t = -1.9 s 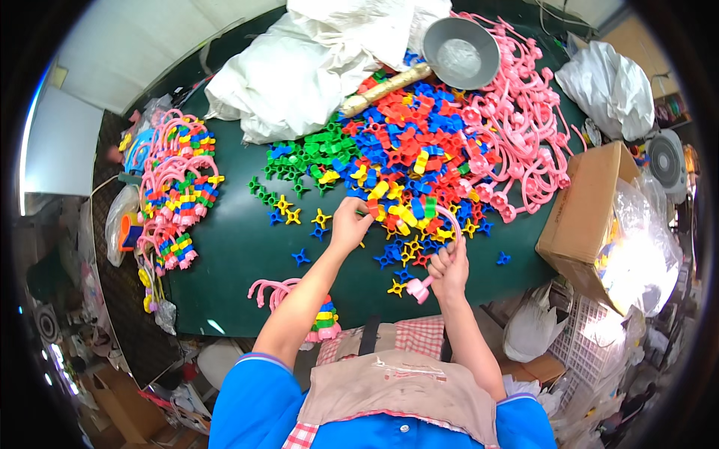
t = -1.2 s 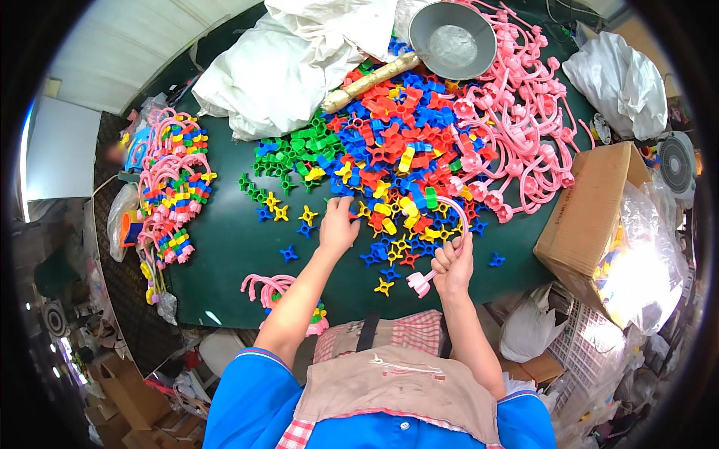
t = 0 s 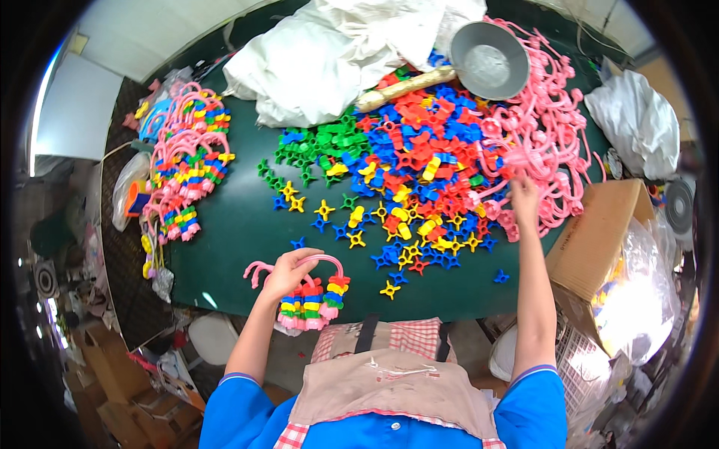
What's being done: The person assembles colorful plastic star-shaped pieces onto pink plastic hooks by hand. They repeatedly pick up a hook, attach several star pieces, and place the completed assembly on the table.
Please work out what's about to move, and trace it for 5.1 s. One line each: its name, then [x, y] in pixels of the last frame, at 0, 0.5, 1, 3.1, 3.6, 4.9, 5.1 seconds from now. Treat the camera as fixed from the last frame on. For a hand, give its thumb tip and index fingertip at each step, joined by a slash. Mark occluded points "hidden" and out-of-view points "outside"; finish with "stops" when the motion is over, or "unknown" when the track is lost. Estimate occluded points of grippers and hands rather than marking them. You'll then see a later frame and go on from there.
pink plastic hook: [519, 171] [579, 202] [488, 233] [385, 243] [326, 276] hidden hidden
pink plastic hook: hidden hidden hidden [500, 190] [532, 215] [484, 276] [484, 286]
yellow plastic star: [325, 210] [325, 210] [344, 209] hidden hidden hidden hidden
left hand: [316, 264]/[321, 255] [359, 258]/[363, 250] [348, 212]/[347, 201] [398, 271]/[392, 226] [345, 245]/[348, 233] [393, 245]/[400, 239] [411, 257]/[418, 251]
right hand: [512, 180]/[511, 179] [568, 211]/[578, 200] [481, 245]/[476, 231] [503, 189]/[511, 184] [525, 212]/[539, 195] [487, 282]/[486, 267] [486, 292]/[484, 277]

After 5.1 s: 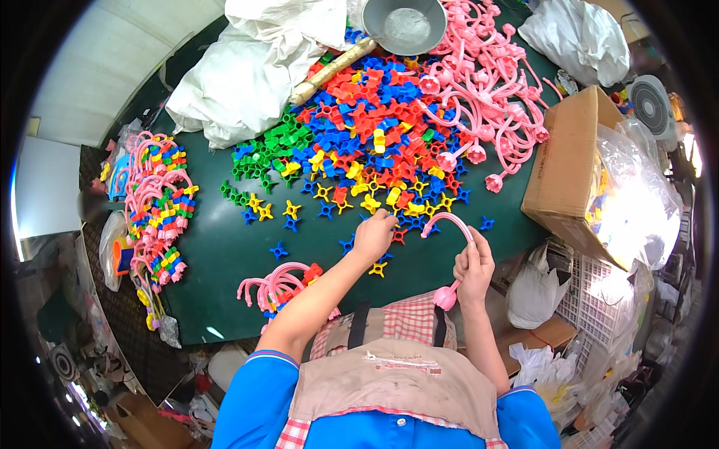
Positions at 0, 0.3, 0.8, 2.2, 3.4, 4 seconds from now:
pink plastic hook: [469, 237] [478, 254] [442, 224] [299, 223] hidden hidden
bunch of pink hooks with stars: [283, 293] [283, 293] [283, 293] [283, 293] [276, 307] [164, 250]
left hand: [390, 231]/[394, 223] [400, 242]/[401, 236] [378, 220]/[381, 214] [312, 249]/[298, 211] [253, 293]/[249, 289] [153, 246]/[141, 232]
right hand: [472, 242]/[467, 228] [482, 258]/[476, 245] [454, 231]/[435, 232] [456, 164]/[457, 161] [275, 286]/[271, 278] [174, 231]/[170, 209]

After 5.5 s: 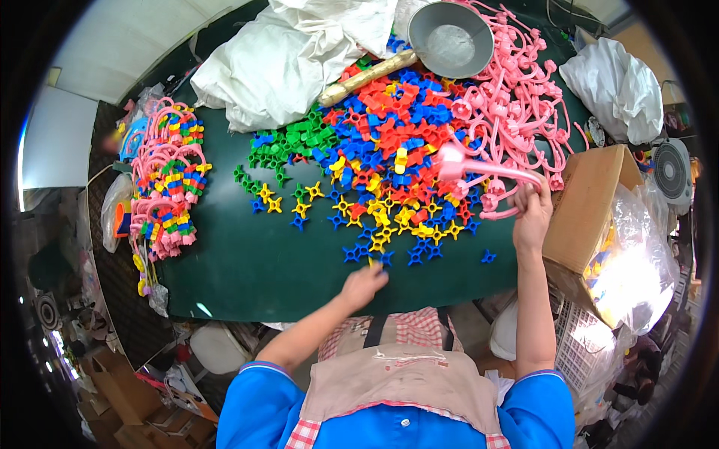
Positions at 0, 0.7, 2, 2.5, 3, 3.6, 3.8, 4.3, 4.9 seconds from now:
pink plastic hook: [511, 173] [440, 261] [400, 232] [408, 247] [389, 230] [406, 245] [425, 228] [398, 234] [289, 282]
yellow plastic star: [372, 264] [349, 235] hidden hidden [329, 226] [412, 249] [429, 231] [405, 232] [288, 306]
left hand: [374, 283]/[380, 279] [373, 241]/[379, 234] [326, 217]/[329, 208] [320, 215]/[323, 205] [327, 228]/[328, 217] [352, 207]/[355, 200] [349, 210]/[351, 207] [362, 220]/[364, 219] [277, 264]/[275, 251]
right hand: [525, 185]/[520, 172] [422, 269]/[437, 263] [407, 237]/[399, 249] [413, 253]/[405, 265] [396, 235]/[387, 252] [415, 252]/[409, 269] [434, 236]/[425, 252] [411, 236]/[402, 248] [496, 179]/[499, 170]

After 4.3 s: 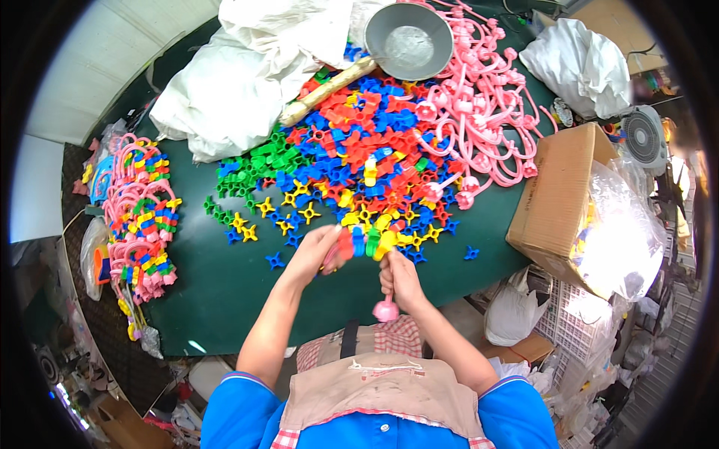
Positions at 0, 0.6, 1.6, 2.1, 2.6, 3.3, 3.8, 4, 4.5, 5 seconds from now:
pink plastic hook: [380, 247] [273, 309] [266, 302] stops
pink plastic hook: hidden [483, 170] [356, 292] [377, 274] [402, 248] [389, 257] [403, 226] [394, 237] [399, 257] [375, 271]
yellow plastic star: [386, 242] [281, 332] hidden hidden hidden hidden hidden hidden hidden hidden
blue plastic star: hidden hidden hidden hidden hidden [290, 302] [290, 302] [293, 311] [297, 321] [328, 264]
red plastic star: hidden hidden hidden hidden hidden hidden [336, 220] [330, 242] [367, 244] [348, 255]
left hand: [341, 238]/[343, 236] [262, 291]/[258, 279] [336, 214]/[339, 210] [349, 239]/[354, 231] [332, 248]/[338, 236] [331, 199]/[329, 188] [336, 225]/[330, 221] [324, 240]/[325, 238] [309, 320]/[307, 302] [329, 260]/[332, 261]
right hand: [392, 247]/[385, 259] [472, 177]/[473, 167] [357, 291]/[367, 281] [366, 291]/[369, 281] [409, 247]/[395, 250] [395, 253]/[389, 264] [414, 230]/[400, 239] [404, 239]/[390, 251] [406, 255]/[397, 268] [384, 263]/[376, 278]

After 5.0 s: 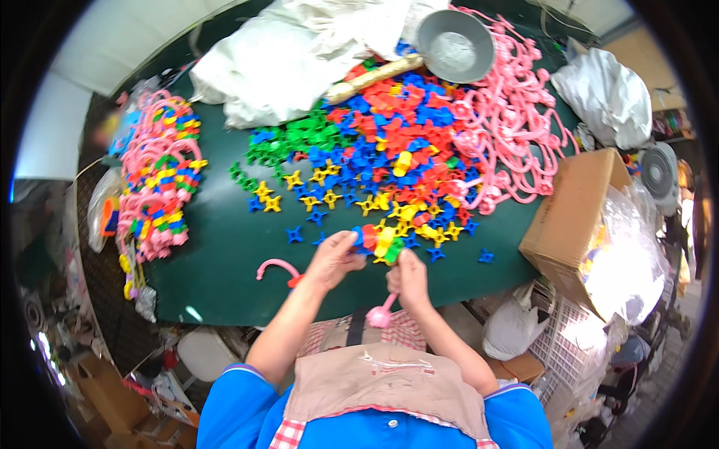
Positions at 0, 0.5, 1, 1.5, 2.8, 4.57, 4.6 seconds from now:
pink plastic hook: [395, 256] [268, 286] [276, 284] [276, 284] hidden hidden hidden
pink plastic hook: hidden [493, 180] [494, 196] [459, 226] [415, 213] [329, 257] [322, 264]
blue plastic star: [294, 235] [294, 235] [297, 237] [274, 169] [323, 209] hidden hidden
blue plastic star: [357, 237] [269, 301] [283, 299] [283, 299] hidden hidden hidden
red plastic star: [370, 238] [269, 306] [280, 306] [280, 306] hidden hidden hidden
left hand: [353, 239]/[355, 240] [249, 285]/[251, 275] [296, 244]/[298, 230] [281, 185]/[284, 180] [334, 202]/[340, 195] [328, 264]/[321, 243] [316, 268]/[312, 252]
right hand: [405, 250]/[395, 264] [489, 172]/[496, 167] [496, 219]/[498, 208] [458, 234]/[460, 225] [415, 224]/[401, 224] [492, 171]/[502, 170] [491, 171]/[501, 172]

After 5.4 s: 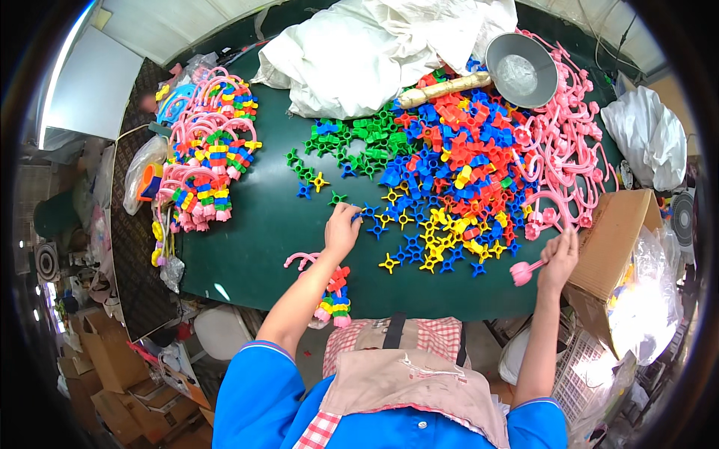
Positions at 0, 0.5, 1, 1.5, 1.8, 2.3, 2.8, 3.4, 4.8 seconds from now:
pink plastic hook: [563, 224] [522, 229] [465, 218] [462, 255] [481, 231] [497, 240] [473, 264] [407, 253] [342, 275]
green plastic star: [337, 199] [364, 196] [389, 193] [435, 229] [463, 196] [480, 209] [453, 243] hidden hidden
yellow plastic star: hidden [362, 194] [376, 202] [420, 236] [441, 202] [461, 215] [433, 240] hidden hidden
blue plastic star: [359, 216] [353, 193] [367, 197] [386, 276] [386, 276] [386, 276] [411, 264] hidden hidden
red plastic star: hidden hidden hidden hidden hidden [377, 221] [392, 261] [419, 250] [334, 278]
left hand: [359, 220]/[359, 212] [357, 199]/[360, 191] [383, 198]/[386, 192] [411, 173]/[409, 163] [413, 177]/[409, 167] [381, 232]/[383, 220] [400, 264]/[401, 260] [426, 266]/[413, 222] [379, 274]/[384, 266]
right hand: [568, 229]/[562, 223] [523, 236]/[517, 226] [468, 221]/[457, 215] [470, 253]/[457, 257] [489, 233]/[475, 231] [502, 244]/[491, 242] [480, 267]/[466, 268] [512, 218]/[514, 214] [536, 254]/[529, 249]

